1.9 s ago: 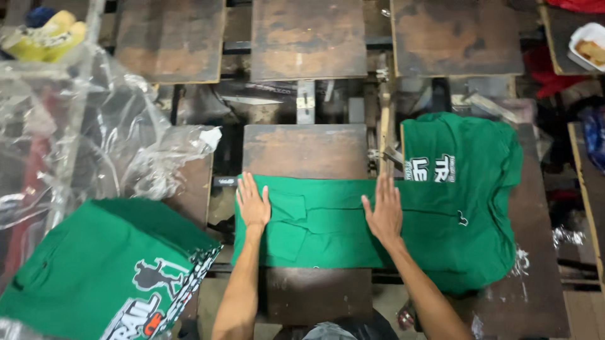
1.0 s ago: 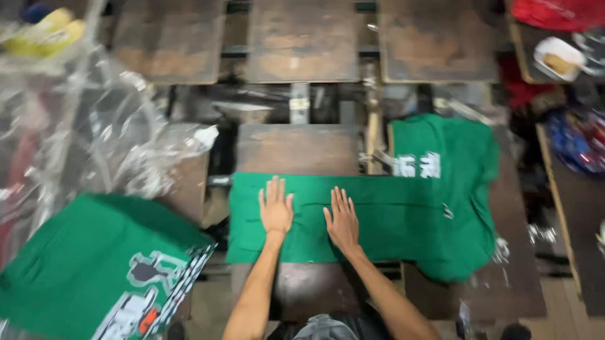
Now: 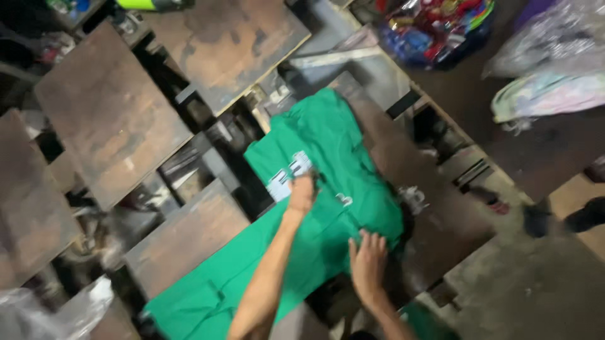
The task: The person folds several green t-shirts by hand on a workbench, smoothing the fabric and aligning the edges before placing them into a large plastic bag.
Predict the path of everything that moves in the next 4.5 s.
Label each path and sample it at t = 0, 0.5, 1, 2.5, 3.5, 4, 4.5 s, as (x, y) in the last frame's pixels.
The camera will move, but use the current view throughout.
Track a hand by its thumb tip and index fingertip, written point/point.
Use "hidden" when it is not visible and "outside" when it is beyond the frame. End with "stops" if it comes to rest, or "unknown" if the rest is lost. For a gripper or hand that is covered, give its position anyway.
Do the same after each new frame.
green printed t-shirt: (265, 264) (292, 243) (311, 228) (264, 276) (258, 279) (259, 278) (224, 296)
left hand: (319, 188)/(312, 166) (321, 193)/(324, 183) (339, 182)/(342, 173) (288, 227)/(296, 221) (340, 272)/(340, 272) (357, 267)/(359, 256) (290, 304)/(276, 294)
right hand: (351, 240)/(362, 232) (349, 239)/(357, 235) (370, 235)/(379, 231) (328, 276)/(331, 274) (320, 215)/(320, 216) (304, 197)/(300, 200) (269, 201)/(253, 207)

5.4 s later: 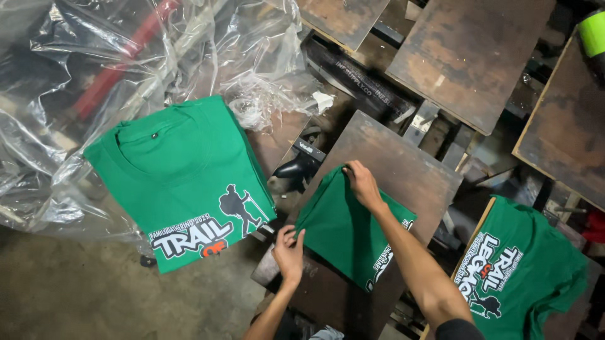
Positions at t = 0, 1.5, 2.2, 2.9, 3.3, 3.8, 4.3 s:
left hand: (303, 232)/(294, 228) (328, 223)/(323, 202) (349, 195)/(346, 187) (333, 181)/(330, 180) (334, 174)/(328, 172) (341, 175)/(332, 166) (309, 245)/(303, 237)
right hand: (343, 169)/(344, 168) (357, 255)/(362, 241) (404, 210)/(403, 206) (405, 238)/(408, 238) (405, 213)/(412, 216) (417, 213)/(425, 205) (386, 280)/(388, 278)

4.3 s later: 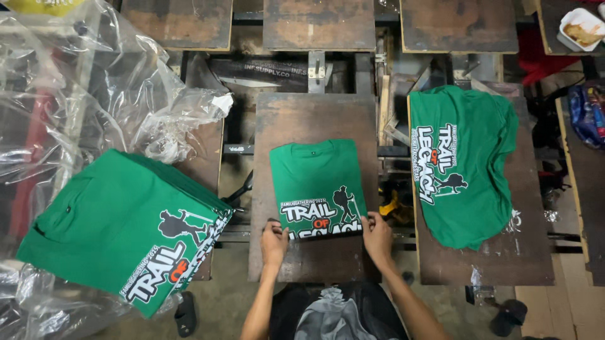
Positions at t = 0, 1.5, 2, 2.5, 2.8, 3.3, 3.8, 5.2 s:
green printed t-shirt: (318, 190) (320, 208) stops
left hand: (288, 229)/(280, 226) (284, 229)/(279, 227) (280, 190)/(275, 188) (276, 172)/(275, 175) (283, 170)/(281, 171) (278, 172)/(270, 167) (284, 203)/(271, 194) (294, 236)/(275, 220)
right hand: (362, 217)/(366, 215) (357, 218)/(362, 219) (353, 183)/(359, 179) (358, 166)/(360, 167) (355, 166)/(357, 168) (358, 164)/(359, 157) (355, 205)/(365, 192) (362, 223)/(368, 216)

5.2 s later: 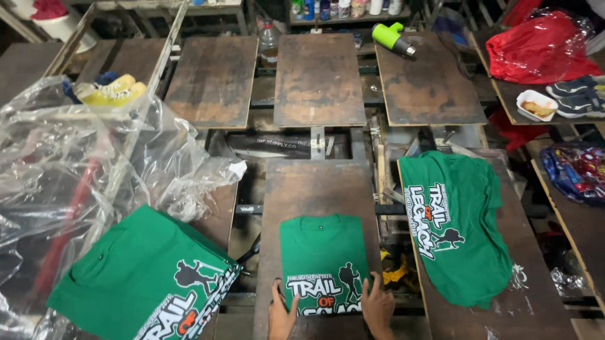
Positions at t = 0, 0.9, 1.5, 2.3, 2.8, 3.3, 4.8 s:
green printed t-shirt: (323, 266) (322, 267) (321, 266) (325, 265) (325, 271) (323, 266) (155, 285)
left hand: (298, 294)/(279, 278) (285, 313)/(265, 296) (285, 283)/(274, 277) (301, 245)/(288, 230) (293, 250)/(277, 248) (294, 249)/(280, 245) (93, 316)/(108, 310)
right hand: (365, 280)/(371, 273) (371, 291)/(374, 283) (365, 272)/(366, 264) (341, 238)/(350, 220) (347, 244)/(360, 242) (347, 246)/(353, 239) (164, 232)/(170, 222)

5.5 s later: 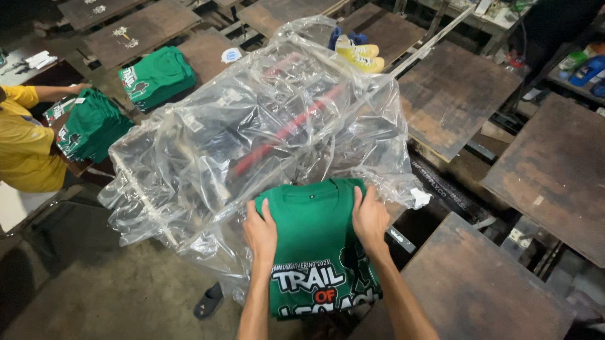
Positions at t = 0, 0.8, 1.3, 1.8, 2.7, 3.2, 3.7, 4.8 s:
green printed t-shirt: (317, 247) (317, 243) (319, 242) (316, 240) (316, 252) (317, 255) (320, 235) (320, 235)
left hand: (263, 201)/(260, 205) (308, 215)/(291, 197) (314, 270)/(292, 242) (281, 290)/(271, 274) (306, 223)/(289, 200) (307, 218)/(292, 197) (309, 273)/(289, 243) outside
right hand: (355, 189)/(363, 197) (323, 207)/(330, 187) (331, 259)/(345, 231) (369, 279)/(374, 260) (319, 214)/(335, 190) (318, 214)/(334, 189) (324, 262)/(336, 238) outside

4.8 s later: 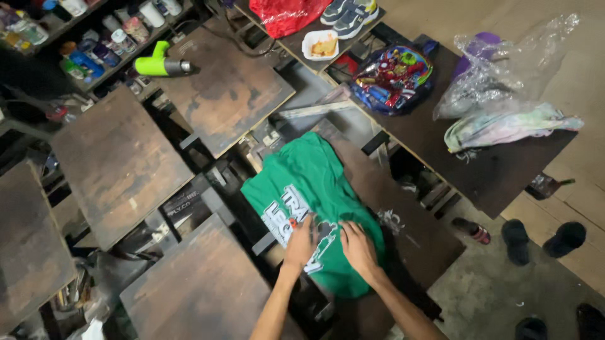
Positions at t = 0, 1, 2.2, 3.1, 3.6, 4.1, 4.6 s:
green printed t-shirt: (312, 212) (316, 209) (305, 242) (274, 284) (267, 288) stops
left hand: (316, 229)/(315, 214) (309, 178)/(320, 171) (229, 223)/(231, 220) (161, 313)/(173, 311) (177, 331)/(176, 323) outside outside
right hand: (341, 230)/(338, 222) (368, 216)/(368, 216) outside/(323, 326) outside outside outside outside

